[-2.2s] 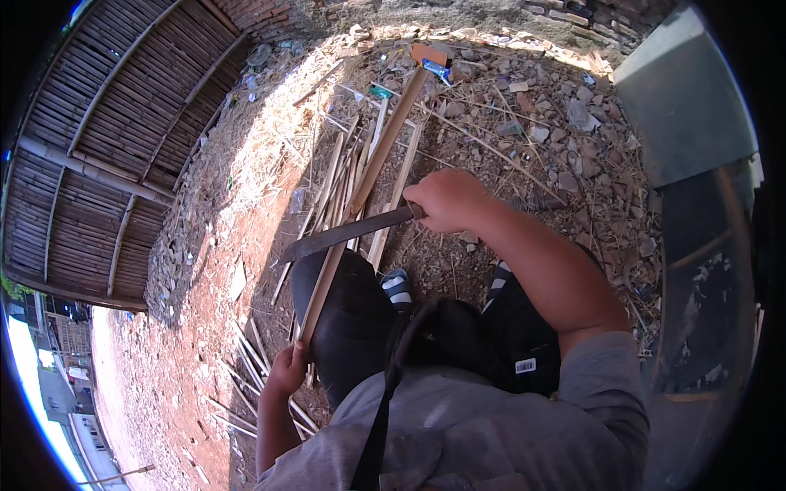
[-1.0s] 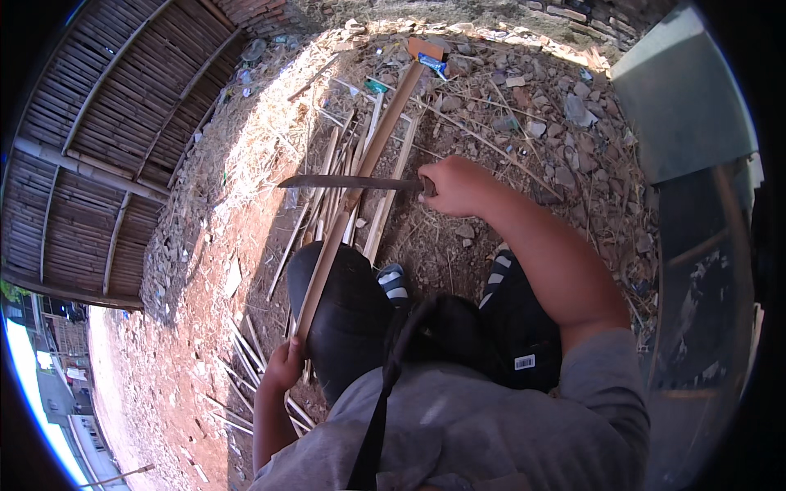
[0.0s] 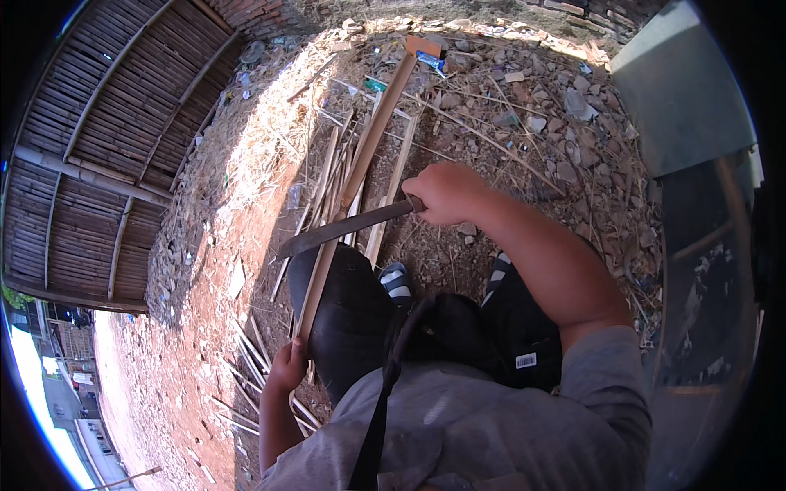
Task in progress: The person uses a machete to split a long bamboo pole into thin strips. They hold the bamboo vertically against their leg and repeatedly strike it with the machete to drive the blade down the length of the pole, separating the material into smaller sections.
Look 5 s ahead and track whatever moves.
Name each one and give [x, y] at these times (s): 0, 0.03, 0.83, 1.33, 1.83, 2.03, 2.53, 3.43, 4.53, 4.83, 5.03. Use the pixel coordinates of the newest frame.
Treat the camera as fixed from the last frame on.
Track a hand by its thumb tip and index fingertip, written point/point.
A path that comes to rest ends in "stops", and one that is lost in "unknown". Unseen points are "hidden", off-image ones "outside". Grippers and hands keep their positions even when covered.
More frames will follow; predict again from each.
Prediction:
machete: [350, 225] [352, 221] [355, 191] [365, 171] [390, 132] [357, 187] [368, 161] [362, 182] [346, 233] [380, 138] [375, 142]
right hand: [422, 213]/[426, 201] [425, 209]/[428, 198] [427, 199]/[434, 190] [433, 193]/[442, 183] [448, 171]/[457, 161] [430, 197]/[437, 185] [437, 186]/[442, 177] [434, 192]/[441, 180] [421, 225]/[425, 212] [437, 178]/[443, 163] [438, 181]/[444, 164]

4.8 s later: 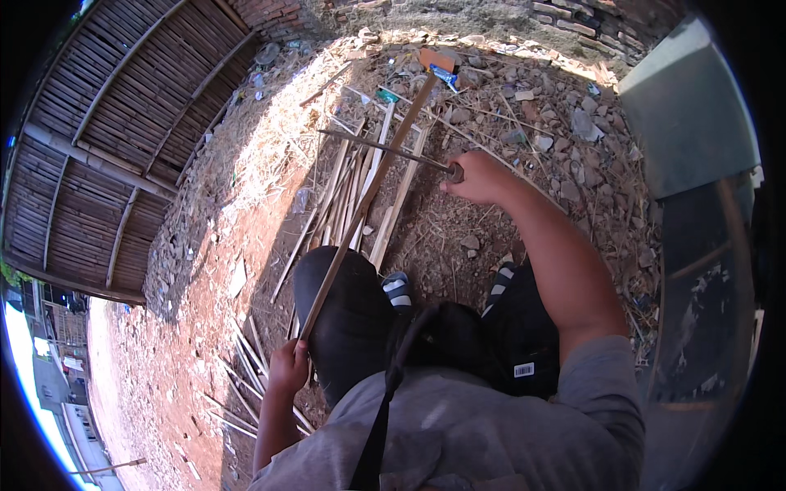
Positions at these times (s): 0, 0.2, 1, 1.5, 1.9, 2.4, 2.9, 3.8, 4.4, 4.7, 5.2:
machete: [389, 150] [384, 154] [359, 237] [402, 139] [369, 200] [348, 239] [397, 144] [383, 155] [386, 168] [377, 167] [378, 166]
left hand: [302, 340]/[301, 353] [303, 340]/[302, 354] [296, 345]/[300, 366] [298, 346]/[302, 367] [299, 348]/[304, 369] [300, 347]/[306, 368] stops
right hand: [443, 191]/[449, 177] [444, 194]/[450, 178] [426, 235]/[433, 220] [450, 185]/[463, 174] [435, 213]/[443, 197] [421, 236]/[423, 222] [449, 188]/[460, 177] [440, 201]/[446, 181] [445, 201]/[454, 189] [436, 206]/[442, 186] [440, 203]/[445, 178]

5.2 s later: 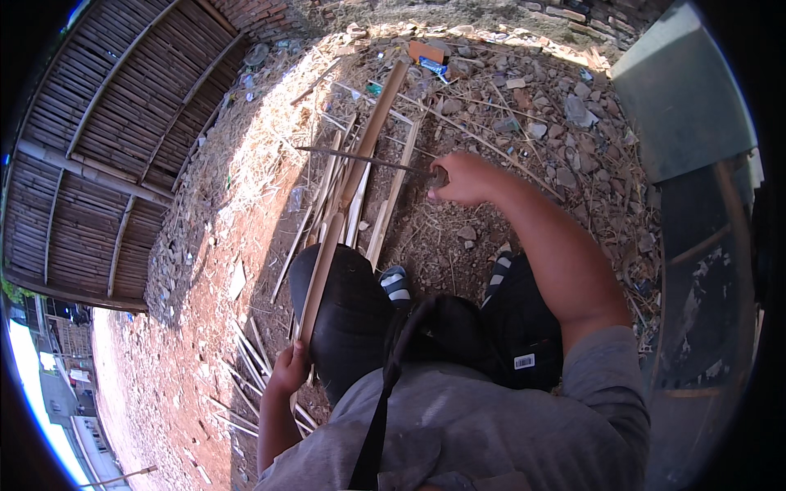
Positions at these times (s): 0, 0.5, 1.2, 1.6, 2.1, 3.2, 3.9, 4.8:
machete: [370, 160] [356, 219] [360, 190] [372, 158] [390, 135] [370, 157] [381, 138] [374, 148]
right hand: [434, 194]/[438, 168] [428, 215]/[435, 203] [430, 200]/[437, 184] [434, 192]/[444, 178] [444, 177]/[456, 169] [431, 191]/[441, 180] [438, 182]/[447, 169] [436, 189]/[445, 173]

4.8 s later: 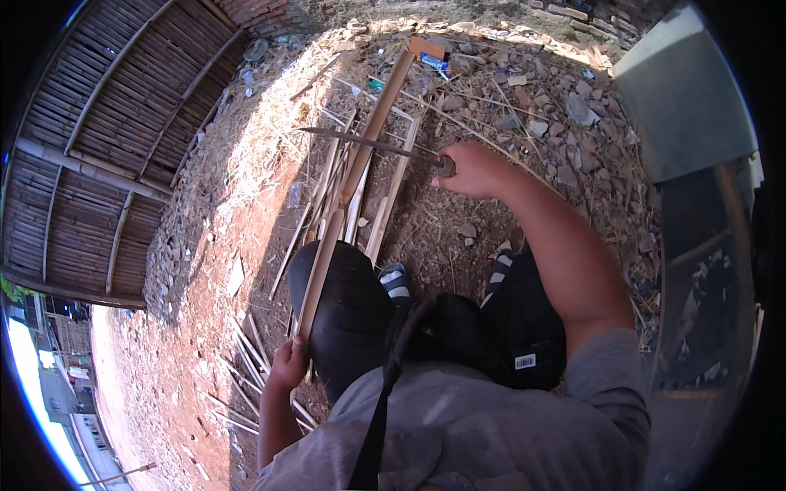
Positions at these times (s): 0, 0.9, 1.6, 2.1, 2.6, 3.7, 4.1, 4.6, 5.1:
machete: [375, 144] [365, 163] [368, 157] [376, 136] [344, 213] [362, 162] [354, 189] [395, 116] [344, 210]
right hand: [437, 186]/[447, 169] [433, 195]/[440, 179] [433, 191]/[441, 180] [434, 174]/[445, 157] [418, 218]/[423, 206] [424, 193]/[433, 174] [422, 213]/[426, 196] [442, 168]/[452, 148] [416, 216]/[421, 197]

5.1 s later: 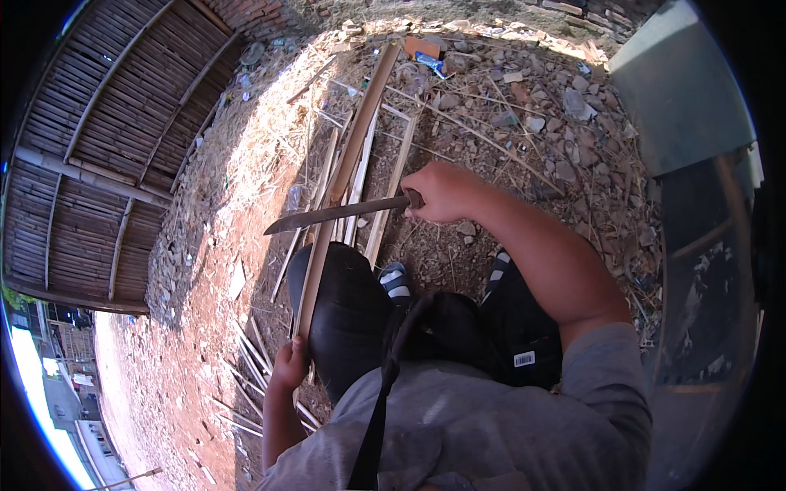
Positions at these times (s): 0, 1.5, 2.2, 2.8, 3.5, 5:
machete: [341, 211] [340, 210] [337, 231] [368, 142] [356, 168] [364, 150]
right hand: [413, 216]/[418, 196] [412, 217]/[415, 198] [409, 228]/[414, 212] [429, 180]/[437, 164] [426, 196]/[430, 185] [428, 190]/[435, 176]

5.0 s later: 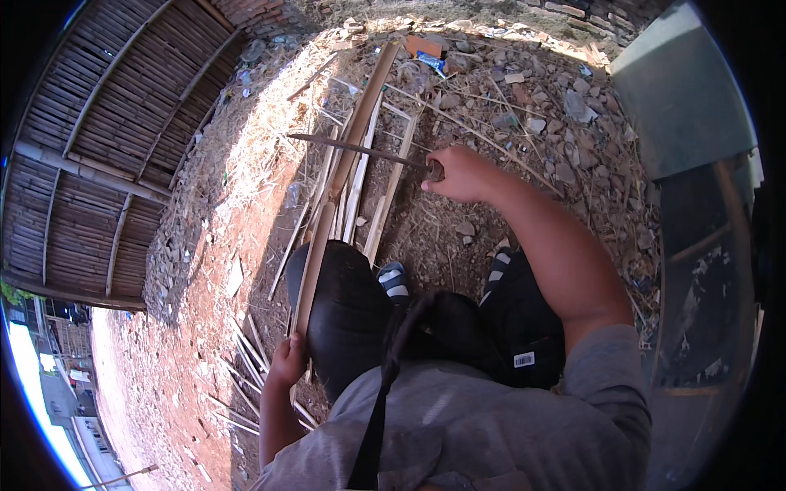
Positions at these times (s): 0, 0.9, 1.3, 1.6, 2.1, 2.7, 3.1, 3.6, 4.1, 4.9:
machete: [364, 150] [338, 205] [354, 159] [359, 152] [392, 104] [373, 157] [333, 245] [352, 183] [376, 152] [365, 160]
right hand: [427, 190]/[434, 176] [410, 219]/[413, 201] [420, 190]/[425, 171] [422, 191]/[426, 170] [439, 163]/[446, 141] [437, 187]/[445, 177] [410, 231]/[406, 221] [424, 203]/[424, 192] [439, 185]/[446, 172] [428, 190]/[434, 175]

